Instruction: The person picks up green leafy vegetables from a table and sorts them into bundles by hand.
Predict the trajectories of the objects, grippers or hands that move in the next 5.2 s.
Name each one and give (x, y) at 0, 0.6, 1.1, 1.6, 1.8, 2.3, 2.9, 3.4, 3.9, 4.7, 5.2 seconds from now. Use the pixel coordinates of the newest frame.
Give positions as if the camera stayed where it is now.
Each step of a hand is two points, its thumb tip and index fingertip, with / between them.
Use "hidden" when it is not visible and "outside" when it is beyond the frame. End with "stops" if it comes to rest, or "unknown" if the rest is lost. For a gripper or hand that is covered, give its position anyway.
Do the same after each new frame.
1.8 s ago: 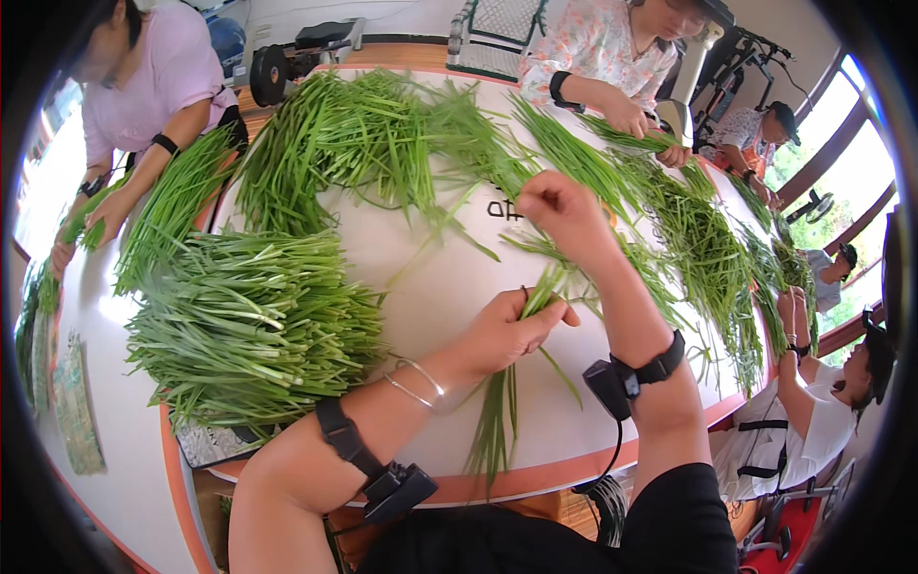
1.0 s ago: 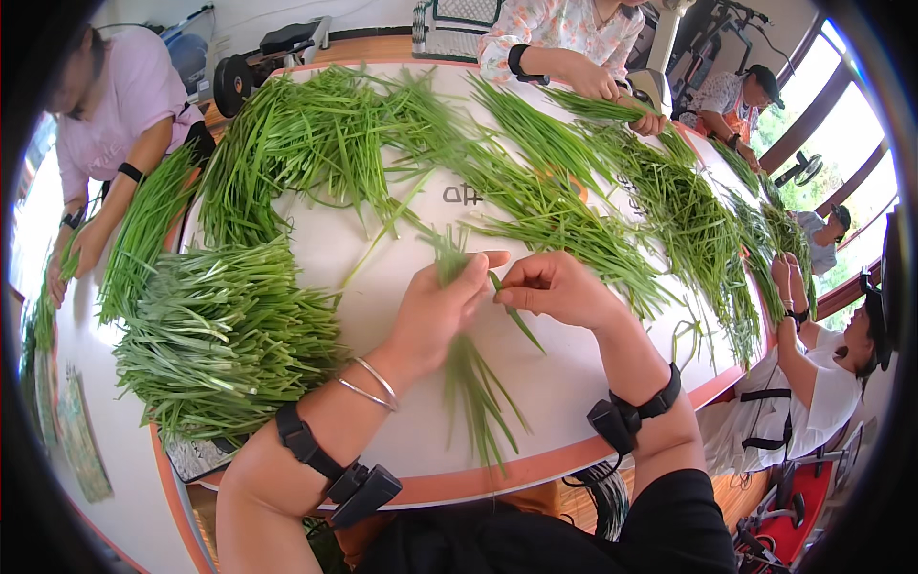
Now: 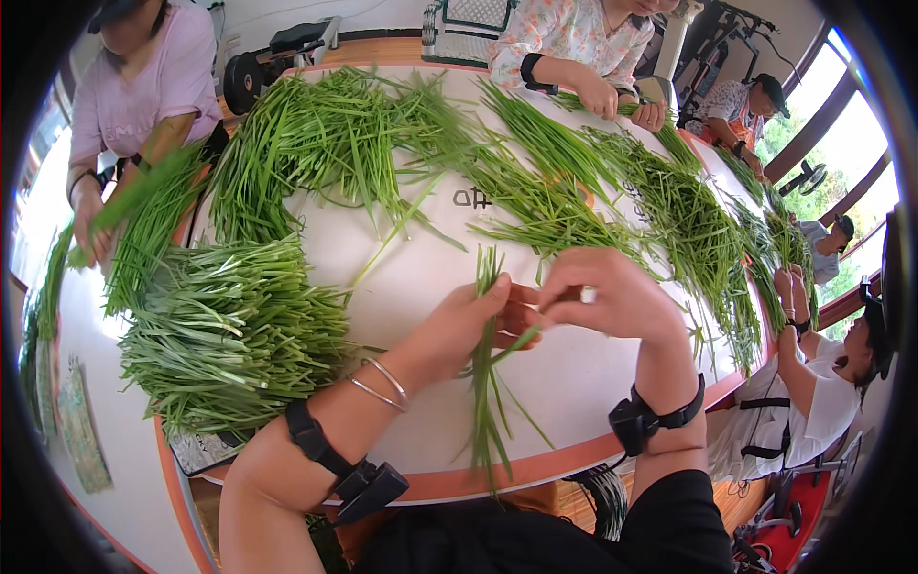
bundle of garlic chives: (485, 352) (476, 373) (478, 385) (465, 412) (468, 417) (469, 418) (469, 410) (454, 398) (450, 388) (652, 538) (651, 481)
loose clump of garlic chives: (356, 136) (356, 136) (356, 136) (356, 136) (356, 136) (331, 136) (457, 132) (488, 185) (500, 183) stops
left hand: (507, 271)/(535, 298) (527, 288)/(522, 326) (553, 319)/(527, 355) (560, 368)/(546, 371) (554, 372)/(553, 367) (564, 370)/(548, 370) (568, 364)/(543, 370) (554, 364)/(530, 369) (555, 353)/(521, 366) outside/(613, 556) (632, 508)/(609, 498)
right hand: (547, 319)/(551, 308) (455, 226)/(450, 220) (538, 165)/(519, 137) (360, 151)/(305, 112) (324, 148)/(258, 118) (334, 141)/(297, 122) (480, 137)/(453, 130) (543, 236)/(528, 201) (573, 238)/(552, 233) (530, 221)/(548, 216) (540, 246)/(544, 238)

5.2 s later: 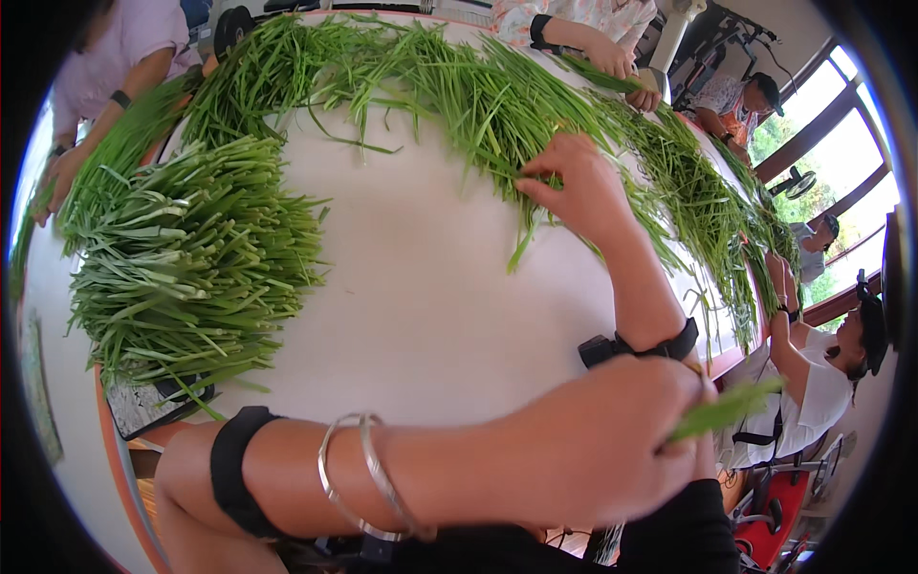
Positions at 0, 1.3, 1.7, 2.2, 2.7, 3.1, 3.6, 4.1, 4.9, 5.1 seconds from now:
bundle of garlic chives: (710, 416) (483, 274) (480, 255) (468, 260) (464, 271) (475, 289) (470, 262) (475, 281) (466, 287) (462, 288)
left hand: (693, 455)/(659, 449) (486, 153)/(509, 155) (458, 146)/(487, 167) (432, 138)/(447, 168) (461, 145)/(457, 188) (515, 169)/(528, 186) (447, 145)/(460, 181) (485, 166)/(488, 205) (493, 173)/(481, 208) (490, 175)/(494, 205)
right hand: (533, 181)/(537, 174) (534, 231)/(524, 231) (539, 244)/(539, 254) (592, 177)/(585, 176) (534, 224)/(529, 212) (516, 222)/(515, 232) (587, 190)/(591, 192) (543, 167)/(550, 174) (619, 143)/(612, 149) (685, 141)/(673, 143)

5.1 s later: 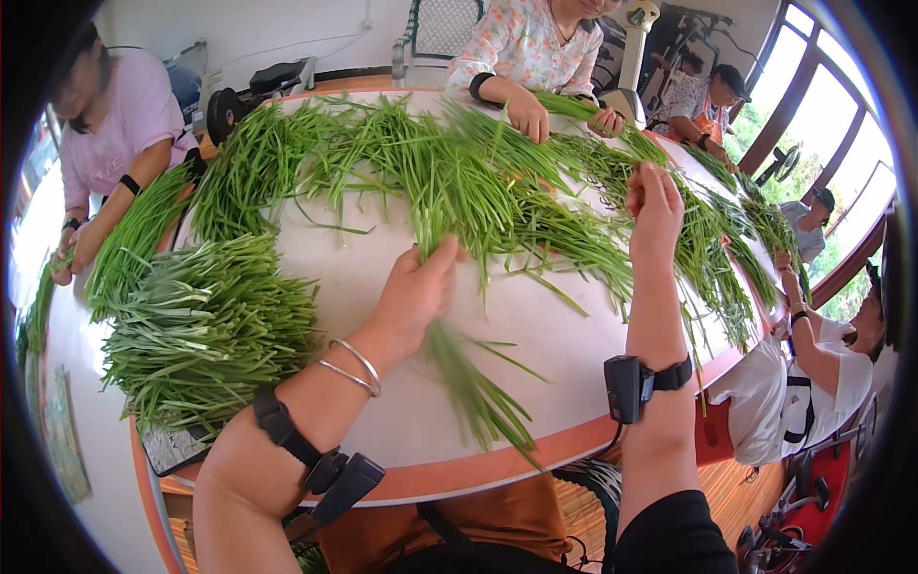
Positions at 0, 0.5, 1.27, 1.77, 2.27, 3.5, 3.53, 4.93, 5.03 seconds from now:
bundle of garlic chives: (440, 339) (439, 357) (448, 335) (435, 319) (444, 325) (442, 339) (442, 340) (444, 342) (442, 352)
left hand: (452, 240)/(460, 265) (475, 248)/(486, 282) (460, 237)/(467, 266) (408, 210)/(427, 234) (425, 220)/(435, 250) (444, 233)/(447, 263) (445, 232)/(446, 264) (451, 238)/(459, 261) (460, 245)/(472, 271)
right hand: (638, 166)/(628, 170) (535, 231)/(532, 240) (513, 222)/(509, 226) (491, 303)/(485, 323) (568, 203)/(563, 199) (550, 207)/(563, 222) (547, 209)/(562, 223) (610, 178)/(598, 172) (580, 201)/(569, 196)

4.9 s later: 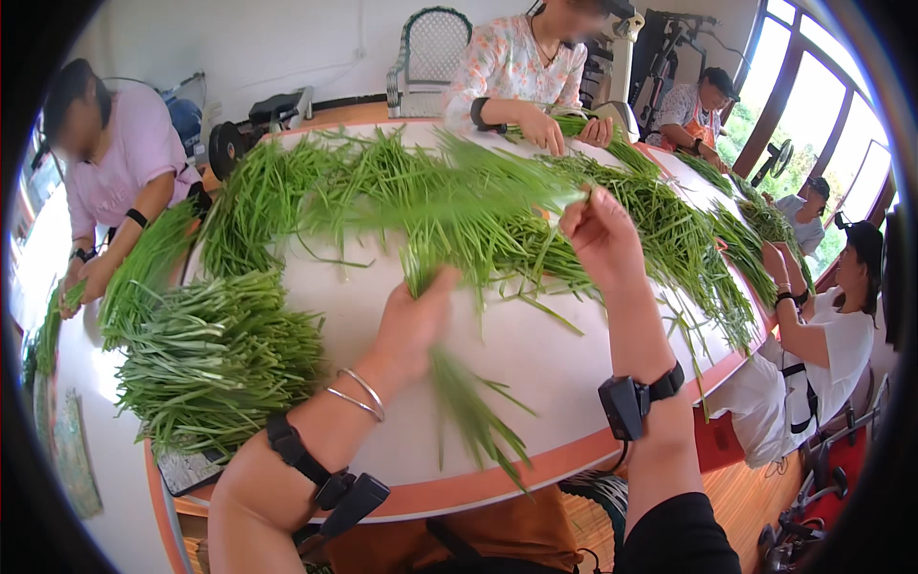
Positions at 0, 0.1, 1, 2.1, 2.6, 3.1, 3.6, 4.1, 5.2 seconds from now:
left hand: (447, 268)/(456, 289) (455, 274)/(469, 298) (477, 295)/(496, 301) (448, 265)/(454, 296) (476, 294)/(472, 300) (464, 296)/(473, 296) (470, 298)/(483, 303) (455, 283)/(463, 286) (480, 299)/(486, 294)
right hand: (596, 199)/(584, 194) (566, 225)/(556, 221) (527, 227)/(530, 196) (598, 192)/(582, 196) (524, 246)/(529, 238) (574, 196)/(557, 206) (538, 218)/(532, 224) (567, 202)/(550, 199) (605, 186)/(588, 184)

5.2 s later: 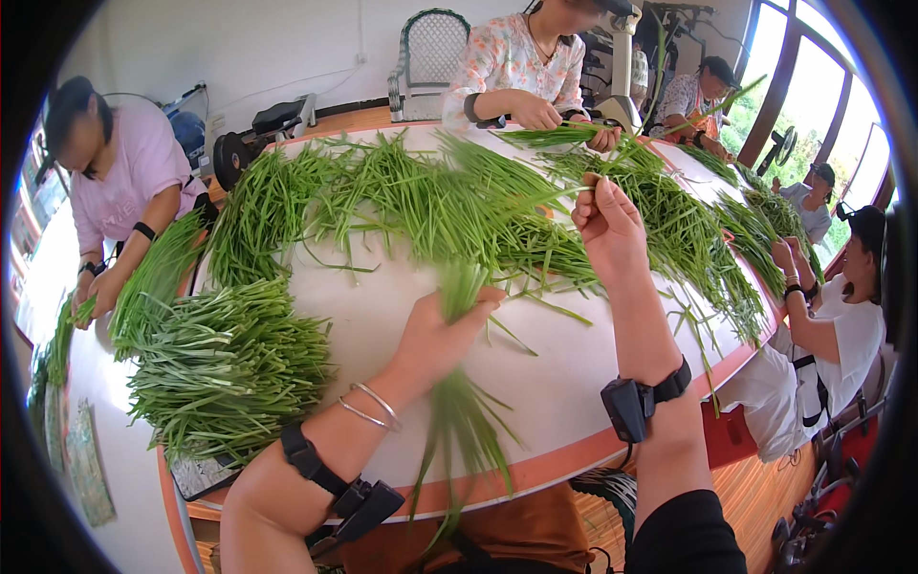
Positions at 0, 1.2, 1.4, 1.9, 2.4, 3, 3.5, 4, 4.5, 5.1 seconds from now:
bundle of garlic chives: (452, 379) (438, 358) (435, 353) (444, 374) (435, 354) (432, 349) (439, 343) (445, 356) (448, 355) (457, 366)
left hand: (483, 301)/(489, 295) (433, 268)/(436, 255) (415, 264)/(420, 249) (474, 277)/(471, 322) (436, 258)/(450, 271) (403, 249)/(422, 268) (404, 252)/(420, 276) (430, 261)/(437, 286) (434, 261)/(442, 288) (464, 281)/(480, 289)
right hand: (604, 183)/(587, 181) (611, 192)/(604, 182) (622, 198)/(613, 194) (501, 282)/(490, 287) (482, 321)/(490, 322) (496, 323)/(492, 322) (533, 239)/(528, 232) (488, 262)/(484, 250) (542, 214)/(539, 210) (513, 257)/(506, 259)

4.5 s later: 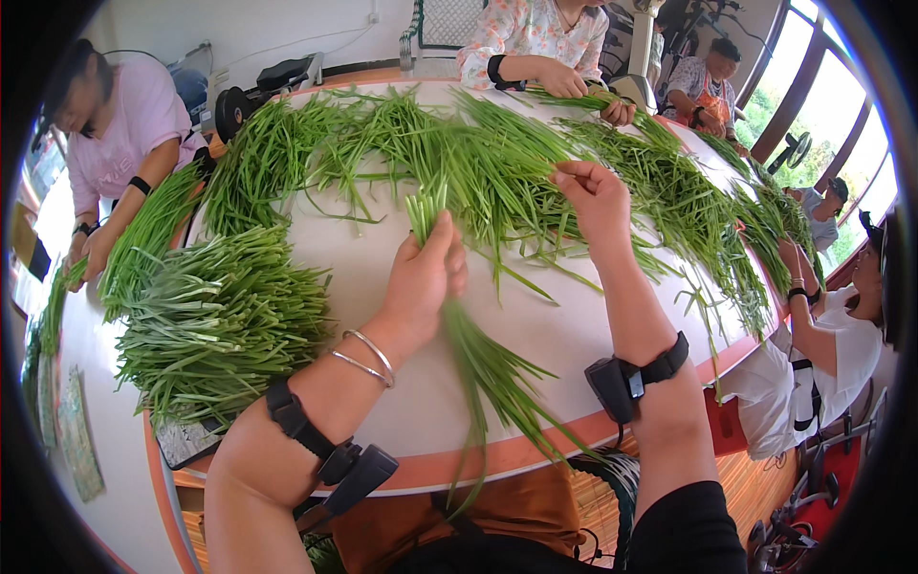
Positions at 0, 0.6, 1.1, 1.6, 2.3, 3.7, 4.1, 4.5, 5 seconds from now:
bundle of garlic chives: (456, 316) (465, 328) (457, 331) (458, 330) (451, 338) (456, 347) (449, 333) (448, 329) (453, 325)
left hand: (448, 213)/(454, 243) (478, 237)/(493, 247) (478, 235)/(486, 251) (479, 240)/(482, 248) (493, 251)/(498, 264) (511, 261)/(501, 275) (486, 236)/(496, 251) (480, 230)/(493, 247) (465, 222)/(458, 254)
right hand: (561, 176)/(558, 172) (532, 215)/(524, 217) (522, 229)/(532, 229) (586, 157)/(575, 151) (526, 207)/(522, 205) (533, 260)/(533, 277) (524, 244)/(516, 255) (566, 173)/(555, 182) (578, 181)/(580, 163)

